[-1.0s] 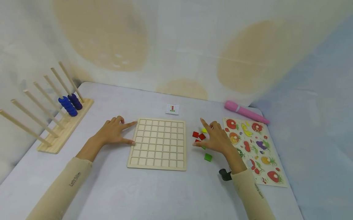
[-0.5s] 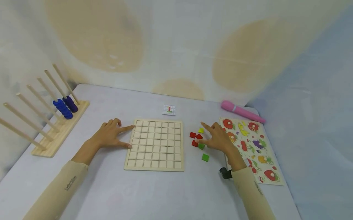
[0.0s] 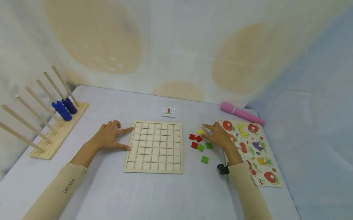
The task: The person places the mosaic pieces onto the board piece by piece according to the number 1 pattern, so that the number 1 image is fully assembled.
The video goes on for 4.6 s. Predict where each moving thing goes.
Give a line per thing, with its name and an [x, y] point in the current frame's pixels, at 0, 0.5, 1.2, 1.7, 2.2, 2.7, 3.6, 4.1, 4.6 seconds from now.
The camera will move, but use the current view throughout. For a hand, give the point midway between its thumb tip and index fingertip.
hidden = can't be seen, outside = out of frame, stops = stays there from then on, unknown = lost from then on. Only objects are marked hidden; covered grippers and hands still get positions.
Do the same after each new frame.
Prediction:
yellow square tile: [200, 132] [201, 132] [199, 130] [183, 128] [170, 129] [159, 130] [151, 131] stops
right hand: [202, 131] [202, 132] [200, 131] [185, 129] [172, 130] [161, 131] [153, 131] [153, 132] [158, 126]

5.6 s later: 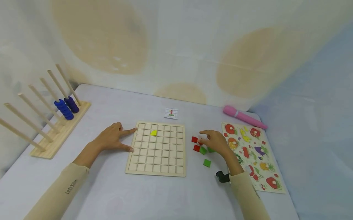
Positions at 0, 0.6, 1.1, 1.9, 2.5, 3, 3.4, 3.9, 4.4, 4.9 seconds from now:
red square tile: [200, 142] [200, 142] [201, 142] [194, 136] [179, 134] [170, 133] [163, 133] stops
right hand: [199, 137] [203, 141] [203, 143] [195, 138] [180, 136] [172, 135] [165, 134] [162, 134] [163, 134] [179, 134]

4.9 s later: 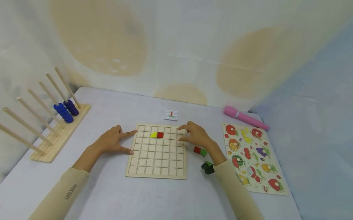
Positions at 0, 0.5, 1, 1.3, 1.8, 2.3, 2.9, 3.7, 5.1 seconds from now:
red square tile: [195, 141] [195, 141] [195, 141] [195, 141] [195, 141] [189, 140] [177, 140] [163, 141] [160, 142]
right hand: [179, 135] [191, 139] [195, 141] [196, 142] [196, 143] [190, 141] [178, 142] [165, 142] [162, 143]

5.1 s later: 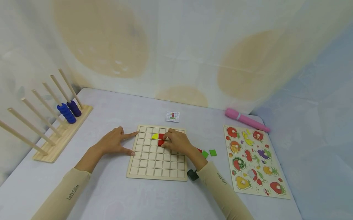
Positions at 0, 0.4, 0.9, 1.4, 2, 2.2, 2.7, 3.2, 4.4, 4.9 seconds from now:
red square tile: [200, 150] [200, 150] [200, 150] [200, 150] [200, 150] [200, 150] [200, 150] [199, 151] [186, 146] [175, 146]
right hand: [163, 144] [166, 141] [187, 138] [197, 141] [202, 143] [200, 146] [199, 150] [199, 152] [186, 148] [176, 148]

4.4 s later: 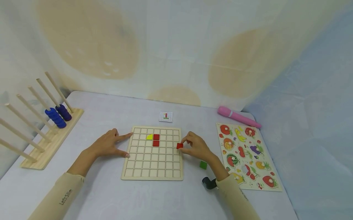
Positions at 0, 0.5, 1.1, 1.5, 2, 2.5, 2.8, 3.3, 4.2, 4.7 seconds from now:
red square tile: [180, 146] [169, 146] [162, 147] [157, 150] stops
right hand: [180, 147] [170, 148] [163, 149] [159, 151] [157, 151] [157, 151] [157, 151] [175, 146] [205, 146] [207, 149]

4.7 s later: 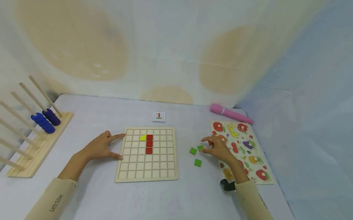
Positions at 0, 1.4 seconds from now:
green square tile: [201, 149] [185, 146]
right hand: [201, 147] [186, 148]

